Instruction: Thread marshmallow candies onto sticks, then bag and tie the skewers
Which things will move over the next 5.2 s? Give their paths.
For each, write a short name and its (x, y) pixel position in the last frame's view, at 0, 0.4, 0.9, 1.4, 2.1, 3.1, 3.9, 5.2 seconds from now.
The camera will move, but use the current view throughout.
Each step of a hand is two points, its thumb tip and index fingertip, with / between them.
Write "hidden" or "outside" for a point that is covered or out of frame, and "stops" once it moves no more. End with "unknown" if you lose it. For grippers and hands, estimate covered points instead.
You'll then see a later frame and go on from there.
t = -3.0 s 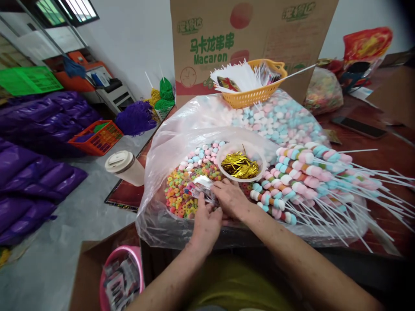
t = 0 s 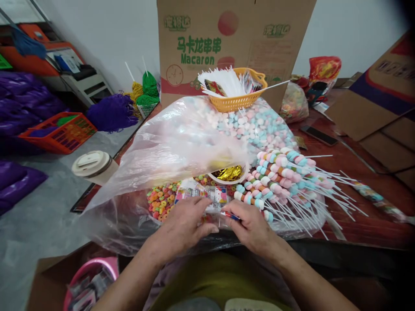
pink, white and green marshmallow skewer: hidden (265, 187) (260, 199) (251, 218) (242, 226) (209, 250) (199, 243) (200, 231)
printed clear candy bag: (211, 213) (215, 204) (217, 203) (221, 218) (232, 227) (212, 248) (200, 240) (200, 229)
left hand: (218, 224)/(215, 216) (215, 209)/(212, 222) (216, 209)/(222, 209) (232, 225)/(232, 212) (252, 262)/(234, 232) (229, 245)/(224, 248) (221, 224)/(218, 238) (209, 206)/(210, 213)
right hand: (222, 215)/(223, 222) (275, 192)/(278, 198) (307, 211)/(290, 201) (294, 218)/(276, 215) (285, 225)/(267, 229) (248, 221)/(247, 226) (227, 209)/(222, 210) (212, 162)/(213, 159)

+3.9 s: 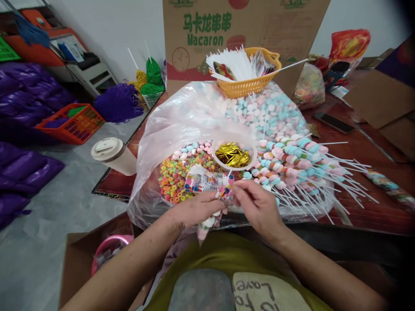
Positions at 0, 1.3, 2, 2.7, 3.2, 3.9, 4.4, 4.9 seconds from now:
pink, white and green marshmallow skewer: (209, 219) (210, 210) (210, 213) (211, 213) (209, 209) (212, 209) (222, 225) (213, 220)
printed clear candy bag: (211, 217) (210, 209) (210, 211) (212, 211) (210, 207) (213, 206) (222, 221) (213, 218)
gold twist tie: hidden hidden hidden hidden (241, 143) (220, 191) (221, 198) (218, 197)
left hand: (229, 204)/(226, 217) (219, 188)/(219, 195) (216, 191)/(218, 198) (219, 189)/(221, 196) (217, 185)/(220, 192) (219, 187)/(220, 194) (223, 208)/(228, 205) (220, 197)/(223, 202)
right hand: (236, 190)/(231, 192) (219, 150)/(220, 147) (230, 153)/(226, 154) (241, 148)/(238, 153) (240, 147)/(235, 149) (225, 186)/(228, 193) (224, 198)/(226, 205) (240, 191)/(234, 190)

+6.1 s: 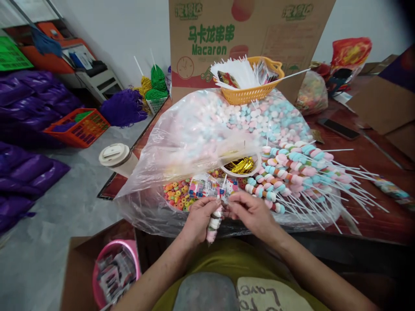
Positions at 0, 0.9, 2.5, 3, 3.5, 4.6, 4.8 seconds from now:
pink, white and green marshmallow skewer: (215, 223) (218, 220) (214, 190) (271, 219) hidden hidden hidden
printed clear candy bag: (215, 220) (218, 218) (214, 193) (271, 221) hidden hidden hidden
gold twist tie: (222, 204) (225, 201) (217, 221) hidden hidden hidden hidden
printed clear candy bag: hidden hidden hidden hidden (225, 183) (230, 191) (226, 190)
left hand: (223, 201)/(220, 202) (224, 201)/(222, 201) (211, 200)/(224, 207) (262, 233)/(247, 233) (222, 180)/(223, 178) (226, 196)/(223, 203) (222, 194)/(221, 198)
right hand: (229, 201)/(229, 203) (230, 201)/(236, 217) (228, 210)/(228, 218) (267, 227)/(260, 221) unknown

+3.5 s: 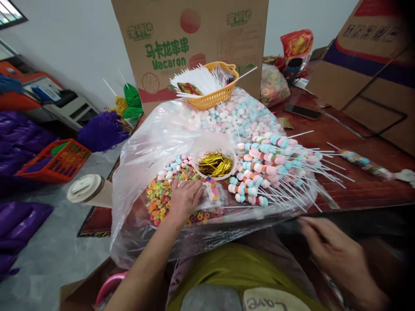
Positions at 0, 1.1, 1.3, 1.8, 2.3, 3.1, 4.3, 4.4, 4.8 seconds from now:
pink, white and blue marshmallow skewer: hidden (250, 189) (247, 184) (265, 157) (235, 165) (237, 199) (226, 204) (226, 204) (223, 211)
printed clear candy bag: (206, 190) (210, 198) (206, 198) (209, 193) (206, 195) (200, 210) (205, 207) (208, 209) (212, 215)
left hand: (202, 188)/(204, 185) (206, 204)/(206, 212) (202, 203)/(203, 207) (204, 202)/(208, 202) (211, 205)/(207, 211) (206, 206)/(209, 204) (215, 207)/(203, 204) (221, 214)/(206, 206) (233, 237)/(222, 222)

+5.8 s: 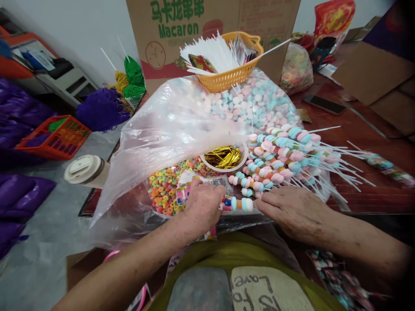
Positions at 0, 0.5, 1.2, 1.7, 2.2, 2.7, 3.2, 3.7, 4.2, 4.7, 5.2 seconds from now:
pink, white and blue marshmallow skewer: (230, 205) (228, 205) (223, 198) (219, 205) (217, 205) (197, 223) (184, 228) (168, 206) (174, 213) (184, 230) (182, 199)
printed clear candy bag: (222, 205) (222, 206) (220, 199) (219, 205) (218, 204) (200, 219) (184, 228) (171, 199) (174, 211) (185, 229) (186, 194)
clear candy bag with colorful print: (209, 233) (209, 233) (209, 233) (209, 233) (209, 233) (209, 233) (209, 233) (189, 229) (200, 193) hidden hidden
left hand: (219, 204)/(219, 201) (236, 214)/(228, 206) (229, 212)/(224, 204) (240, 219)/(233, 206) (234, 218)/(234, 206) (232, 217)/(226, 226) (221, 222)/(212, 232) (184, 197)/(185, 204) (184, 193)/(185, 197) (207, 219)/(206, 225) (200, 190)/(203, 191)
right hand: (269, 207)/(259, 209) (260, 210)/(254, 215) (255, 192)/(248, 196) (244, 194)/(246, 200) (240, 190)/(247, 197) (220, 197)/(229, 208) (218, 209)/(215, 211) (211, 229)/(204, 224) (210, 181)/(212, 176) (209, 219)/(205, 214) (219, 160)/(219, 166)

